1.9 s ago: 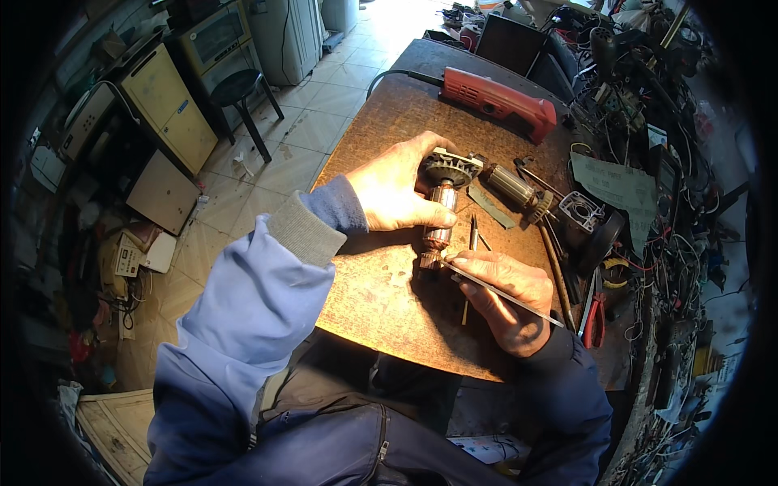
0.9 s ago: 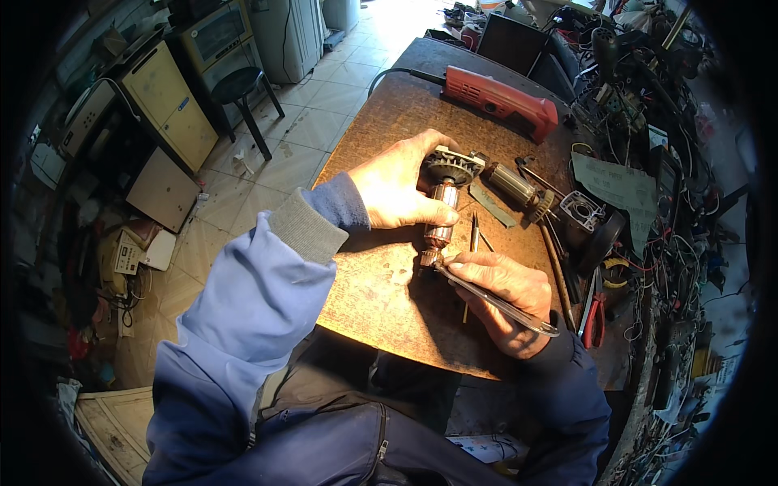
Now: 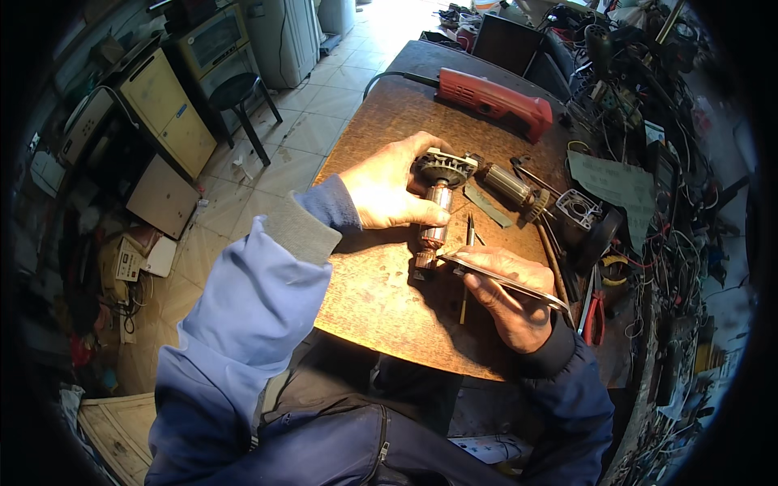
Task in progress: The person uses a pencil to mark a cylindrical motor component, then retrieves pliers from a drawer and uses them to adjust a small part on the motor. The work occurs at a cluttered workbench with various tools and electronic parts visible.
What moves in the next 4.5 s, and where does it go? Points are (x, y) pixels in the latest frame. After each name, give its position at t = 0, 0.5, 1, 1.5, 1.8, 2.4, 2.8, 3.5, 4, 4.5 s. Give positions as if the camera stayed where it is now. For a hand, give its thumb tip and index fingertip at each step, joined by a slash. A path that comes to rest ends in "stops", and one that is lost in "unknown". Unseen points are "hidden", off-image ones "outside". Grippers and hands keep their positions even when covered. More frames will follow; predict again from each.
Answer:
long thin metal blade tool: (502, 282) (501, 287) (496, 300) (503, 285) (503, 287) (502, 293) (497, 301) (505, 285) (504, 287) (500, 298)

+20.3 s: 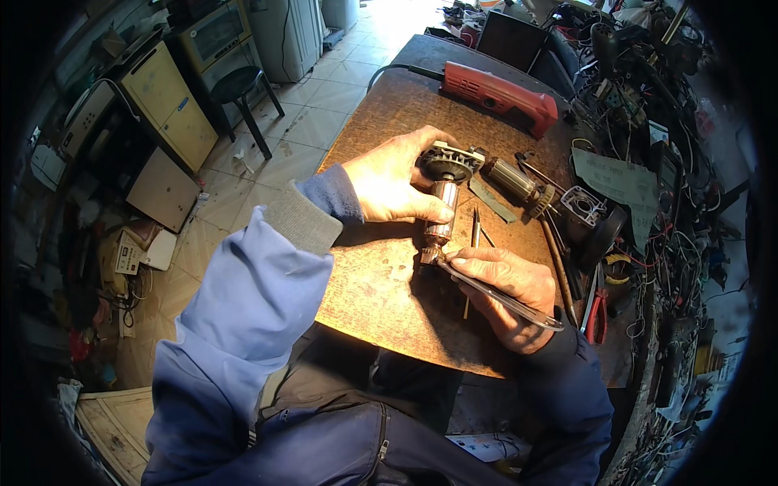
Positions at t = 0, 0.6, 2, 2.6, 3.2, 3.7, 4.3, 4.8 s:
long thin metal blade tool: (501, 296) (499, 302) (508, 281) (499, 302) (510, 291) (508, 283) (505, 293) (503, 301)

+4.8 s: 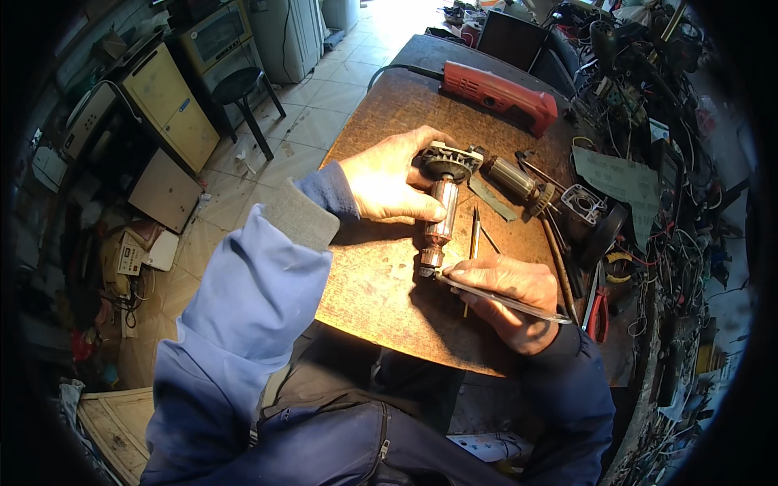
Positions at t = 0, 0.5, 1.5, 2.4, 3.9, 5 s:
long thin metal blade tool: (502, 299) (507, 282) (508, 298) (508, 280) (500, 296) (504, 282)
right hand: (463, 293)/(454, 271) (468, 279)/(461, 255) (459, 296)/(448, 278) (469, 274)/(462, 253) (462, 288)/(452, 266) (465, 278)/(459, 256)

